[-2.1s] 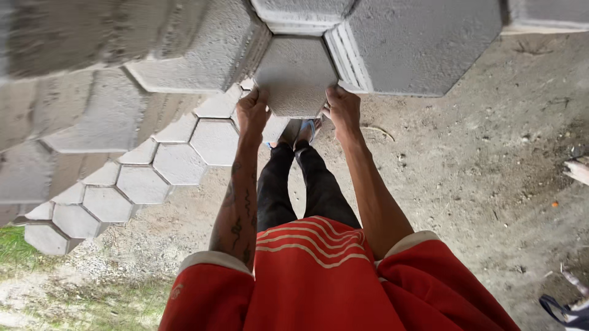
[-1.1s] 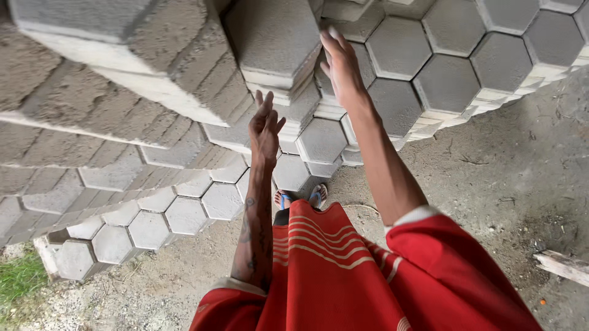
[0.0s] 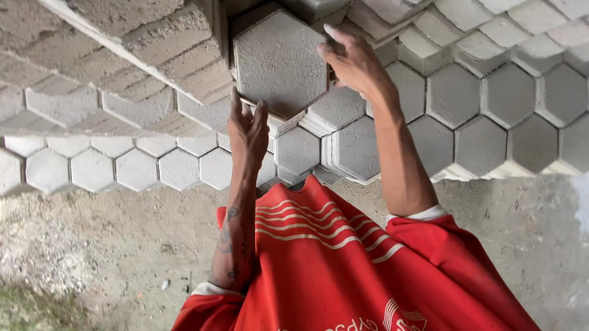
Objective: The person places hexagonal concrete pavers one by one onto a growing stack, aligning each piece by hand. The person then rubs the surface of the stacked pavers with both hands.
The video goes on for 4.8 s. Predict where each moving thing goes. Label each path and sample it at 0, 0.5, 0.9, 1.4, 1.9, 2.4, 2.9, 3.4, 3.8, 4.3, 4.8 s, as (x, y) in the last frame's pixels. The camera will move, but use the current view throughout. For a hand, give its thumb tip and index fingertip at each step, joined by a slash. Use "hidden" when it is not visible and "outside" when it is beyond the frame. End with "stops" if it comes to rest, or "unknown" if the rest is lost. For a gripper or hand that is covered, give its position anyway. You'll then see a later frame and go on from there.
gray hexagonal concrete paver: (281, 63) (284, 65) (292, 92) (309, 177) (305, 162) (304, 158) (304, 154) (305, 148) stops
gray hexagonal concrete paver: hidden hidden (269, 71) (269, 71) (269, 71) (269, 71) (269, 71) (269, 71) (273, 52) (280, 89) (283, 89)
left hand: (262, 103)/(232, 85) (260, 99)/(238, 85) (256, 111)/(242, 84) (290, 176)/(283, 156) (289, 154)/(285, 144) (284, 156)/(286, 162) (285, 151)/(286, 152) (276, 150)/(275, 145) (258, 108)/(257, 96) (244, 104)/(237, 93) (249, 99)/(239, 86)
right hand: (317, 50)/(328, 24) (318, 51)/(325, 37) (315, 105)/(344, 88) (324, 191)/(342, 189) (314, 173)/(328, 173) (317, 177)/(317, 180) (317, 173)/(314, 172) (315, 157)/(316, 151) (307, 68)/(299, 72) (321, 115)/(312, 125) (313, 90)/(327, 81)

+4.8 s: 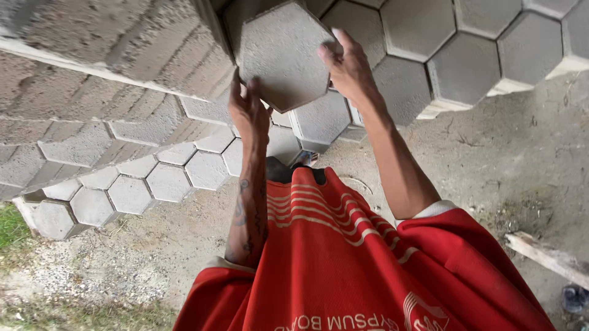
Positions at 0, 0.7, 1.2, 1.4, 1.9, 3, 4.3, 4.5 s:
gray hexagonal concrete paver: (285, 55) (327, 134) (327, 124) (326, 121) (326, 117) (314, 115) hidden hidden
gray hexagonal concrete paver: (237, 18) (237, 18) (237, 18) (237, 18) (237, 18) (277, 66) (338, 123) (337, 121)
left hand: (253, 80)/(237, 68) (303, 134)/(296, 123) (301, 126)/(291, 123) (302, 126)/(306, 132) (303, 122)/(302, 118) (258, 99)/(245, 90) (318, 122)/(300, 113) (313, 127)/(295, 117)
right hand: (322, 44)/(334, 27) (357, 143)/(362, 133) (354, 133)/(361, 136) (349, 137)/(347, 137) (349, 130)/(346, 130) (316, 93)/(307, 110) (364, 132)/(370, 124) (363, 135)/(373, 130)

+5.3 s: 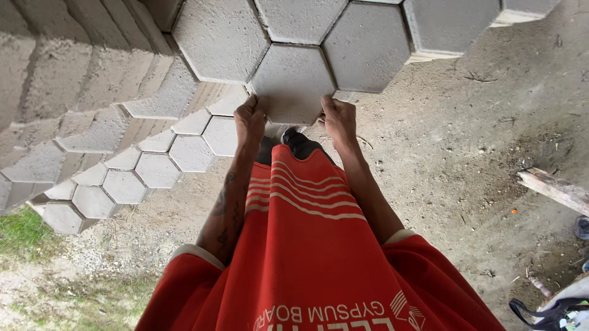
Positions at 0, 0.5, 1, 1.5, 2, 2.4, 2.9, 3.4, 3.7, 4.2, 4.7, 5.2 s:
gray hexagonal concrete paver: (291, 83) (279, 103) stops
gray hexagonal concrete paver: hidden hidden hidden outside outside outside outside (201, 224) (240, 187) (246, 121) (248, 104) (248, 102)
left hand: (264, 101)/(264, 96) (167, 147)/(193, 148) outside outside outside outside outside (166, 230)/(162, 206) (214, 189)/(213, 177) (224, 125)/(223, 115) (231, 117)/(234, 120) (230, 114)/(231, 109)
right hand: (324, 99)/(319, 106) (245, 128)/(258, 99) unknown

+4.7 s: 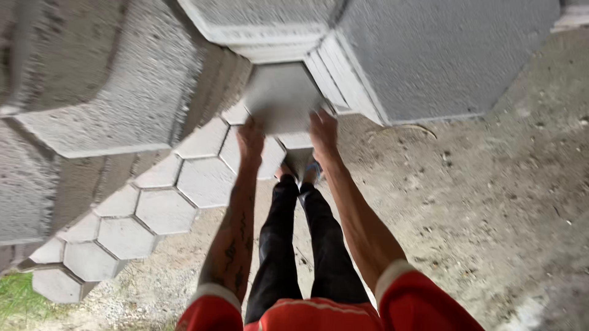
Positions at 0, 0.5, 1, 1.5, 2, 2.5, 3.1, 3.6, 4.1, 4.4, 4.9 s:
gray hexagonal concrete paver: hidden hidden hidden hidden hidden hidden hidden hidden hidden (286, 324) (297, 158)
left hand: (258, 121)/(264, 125) (255, 116)/(256, 110) (268, 182)/(266, 172) outside unknown
right hand: (312, 115)/(309, 115) (313, 113)/(313, 114) (344, 166)/(336, 153) unknown

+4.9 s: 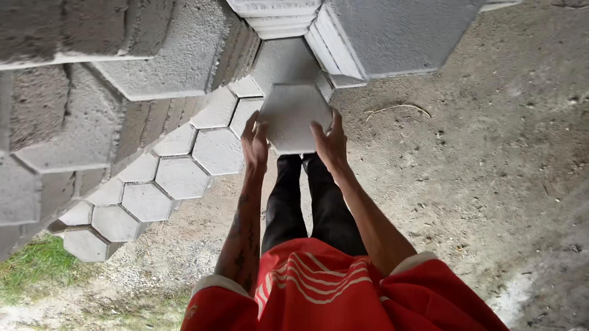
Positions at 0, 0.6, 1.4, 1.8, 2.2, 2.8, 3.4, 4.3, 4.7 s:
gray hexagonal concrete paver: (295, 118) (289, 82) (287, 70) stops
gray hexagonal concrete paver: hidden hidden hidden hidden hidden hidden outside outside (278, 173)
left hand: (269, 120)/(258, 110) (262, 98)/(268, 107) (263, 123)/(259, 120) (95, 195)/(124, 155) unknown
right hand: (311, 122)/(332, 107) (314, 85)/(311, 92) (321, 108)/(328, 104) (234, 120)/(257, 89) unknown

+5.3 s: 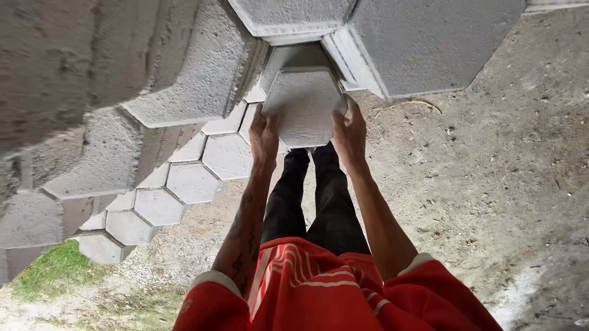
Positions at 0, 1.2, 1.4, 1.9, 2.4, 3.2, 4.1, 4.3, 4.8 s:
gray hexagonal concrete paver: (305, 107) (299, 72) stops
gray hexagonal concrete paver: hidden hidden hidden hidden hidden hidden (309, 213) (314, 167) (308, 114)
left hand: (278, 110)/(263, 102) (243, 167)/(242, 152) (132, 238)/(155, 186) outside unknown
right hand: (332, 113)/(343, 96) (329, 149)/(339, 129) (204, 138)/(234, 60) unknown

